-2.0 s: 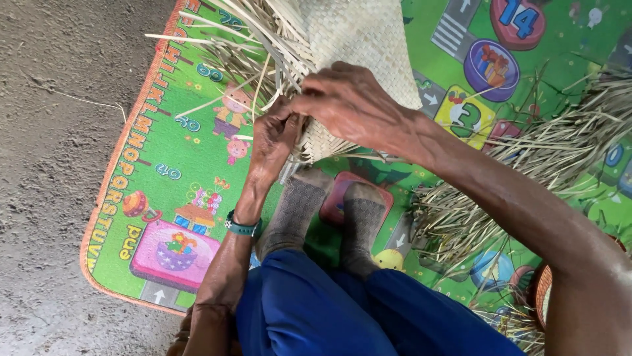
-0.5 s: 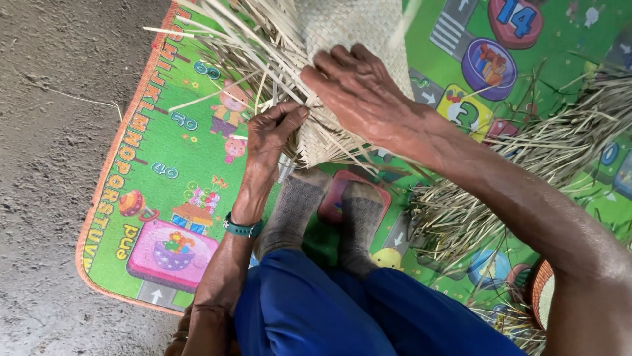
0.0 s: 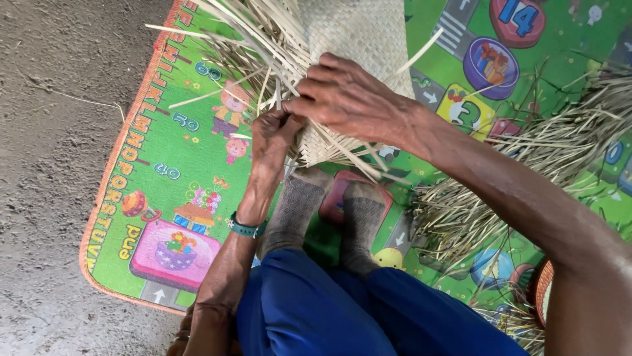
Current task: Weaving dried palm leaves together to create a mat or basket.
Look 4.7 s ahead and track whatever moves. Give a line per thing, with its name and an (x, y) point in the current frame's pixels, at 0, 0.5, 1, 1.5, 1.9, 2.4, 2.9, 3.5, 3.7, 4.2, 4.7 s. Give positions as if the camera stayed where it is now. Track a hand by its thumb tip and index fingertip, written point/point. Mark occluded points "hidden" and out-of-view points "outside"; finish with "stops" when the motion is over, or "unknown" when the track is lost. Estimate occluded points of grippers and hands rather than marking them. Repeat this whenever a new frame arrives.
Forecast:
right hand: (317, 110)/(304, 105) (308, 96)/(312, 100) (332, 87)/(334, 91) (331, 89)/(321, 89) (319, 97)/(320, 90) (323, 122)/(324, 115) (311, 83)/(322, 88) (314, 77)/(316, 82) (332, 73)/(329, 80) (322, 83)/(313, 93) (316, 91)/(317, 92)

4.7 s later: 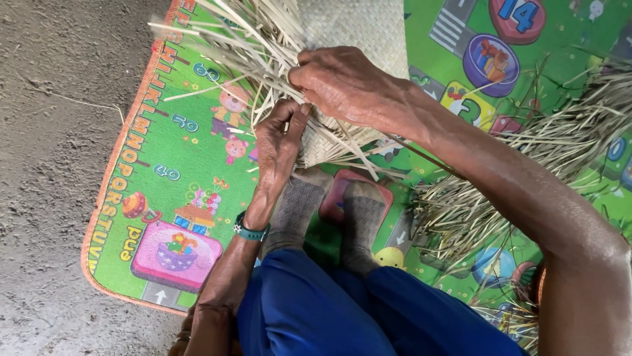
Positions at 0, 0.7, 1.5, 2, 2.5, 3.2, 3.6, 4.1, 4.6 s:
partly woven palm-leaf basket: (339, 67) (343, 72) (339, 74) (339, 73) (337, 74) (338, 76) (337, 77) (329, 81) (334, 83)
left hand: (308, 112)/(311, 112) (304, 107)/(310, 131) (312, 112)/(311, 106) (312, 112)/(313, 109) (310, 118)/(310, 106) (313, 118)/(307, 109) (314, 120)/(314, 119) (301, 115)/(305, 107) (305, 118)/(307, 110)
right hand: (315, 91)/(316, 92) (330, 121)/(325, 122) (326, 98)/(340, 94) (341, 93)/(342, 91) (322, 115)/(321, 110) (299, 98)/(316, 96) (295, 84)/(300, 91) (335, 94)/(329, 86) (320, 110)/(319, 108)

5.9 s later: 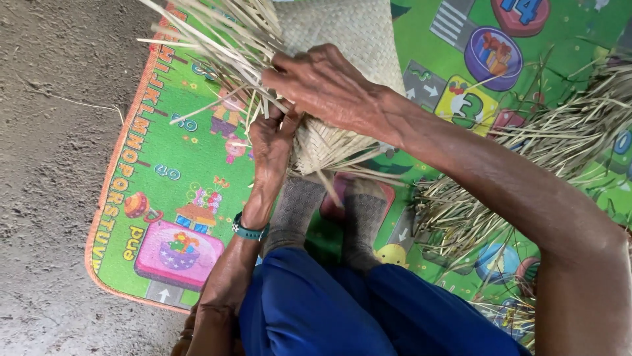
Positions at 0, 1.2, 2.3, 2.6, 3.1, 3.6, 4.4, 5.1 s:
right hand: (300, 89)/(281, 79) (291, 90)/(295, 89) (324, 108)/(330, 107) (302, 100)/(315, 93) (322, 93)/(318, 92) (315, 92)/(322, 91) (321, 104)/(312, 103) (320, 81)/(307, 83)

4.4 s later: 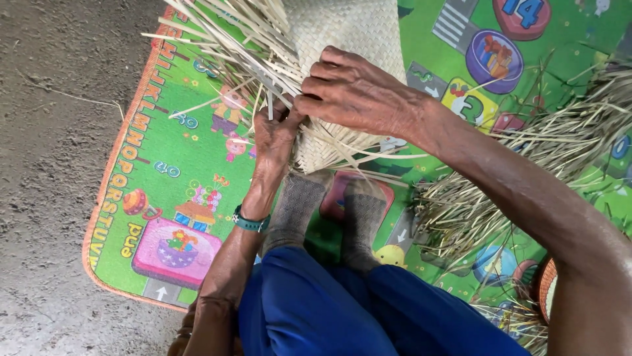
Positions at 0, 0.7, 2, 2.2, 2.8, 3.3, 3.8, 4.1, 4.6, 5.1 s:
left hand: (307, 109)/(304, 104) (301, 101)/(297, 99) (304, 93)/(309, 113) (307, 97)/(307, 95) (314, 109)/(297, 99) (306, 121)/(298, 104) (309, 110)/(307, 112) (299, 116)/(295, 108) (303, 109)/(304, 115) (305, 116)/(296, 128)
right hand: (323, 103)/(315, 102) (322, 80)/(310, 82) (329, 116)/(320, 113) (324, 103)/(302, 80) (320, 111)/(305, 95) (301, 126)/(309, 118) (273, 219)/(270, 216) (301, 101)/(302, 99) (323, 109)/(314, 104) (305, 87)/(309, 98)

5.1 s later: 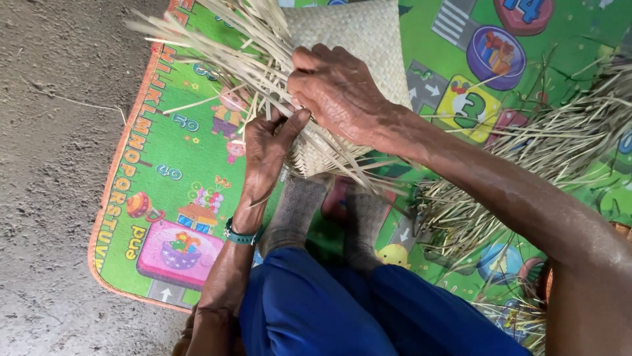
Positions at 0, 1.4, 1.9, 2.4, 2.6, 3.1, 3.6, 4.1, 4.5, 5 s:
partly woven palm-leaf basket: (334, 80) (345, 69) stops
left hand: (305, 118)/(296, 131) (313, 127)/(307, 110) (303, 119)/(300, 117) (303, 117)/(301, 108) (297, 116)/(300, 102) (321, 127)/(311, 110) (310, 112)/(304, 101) (304, 108)/(301, 131) (311, 113)/(311, 117) (311, 114)/(311, 109)
right hand: (304, 89)/(309, 100) (328, 83)/(321, 75) (307, 106)/(301, 103) (310, 96)/(300, 90) (323, 88)/(307, 87) (308, 85)/(324, 86) (333, 88)/(331, 93) (327, 80)/(330, 79) (325, 78)/(325, 81) (323, 82)/(323, 87)

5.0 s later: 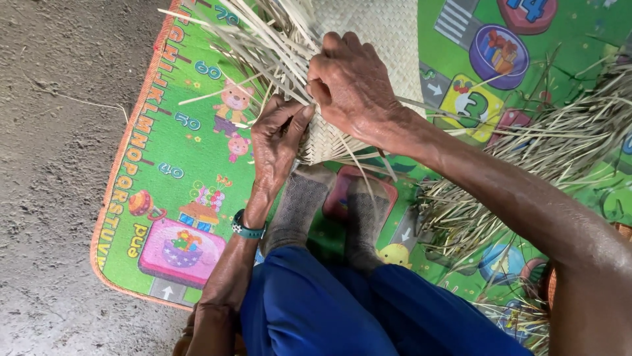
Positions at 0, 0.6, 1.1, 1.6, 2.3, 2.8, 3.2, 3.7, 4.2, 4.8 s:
partly woven palm-leaf basket: (348, 65) (349, 66) (346, 65) (345, 67) (345, 78) (347, 82) stops
left hand: (312, 113)/(311, 108) (310, 116)/(312, 104) (303, 117)/(309, 114) (312, 124)/(317, 113) (303, 114)/(305, 108) (308, 117)/(307, 107) (305, 118)/(304, 109) (305, 120)/(306, 109) (307, 118)/(304, 108) (309, 124)/(311, 130)
right hand: (323, 82)/(323, 86) (299, 97)/(301, 97) (310, 100)/(307, 100) (310, 97)/(310, 99) (327, 106)/(314, 100) (314, 119)/(333, 105) (332, 100)/(338, 100) (315, 113)/(317, 104) (308, 98)/(308, 100) (282, 64)/(285, 50)

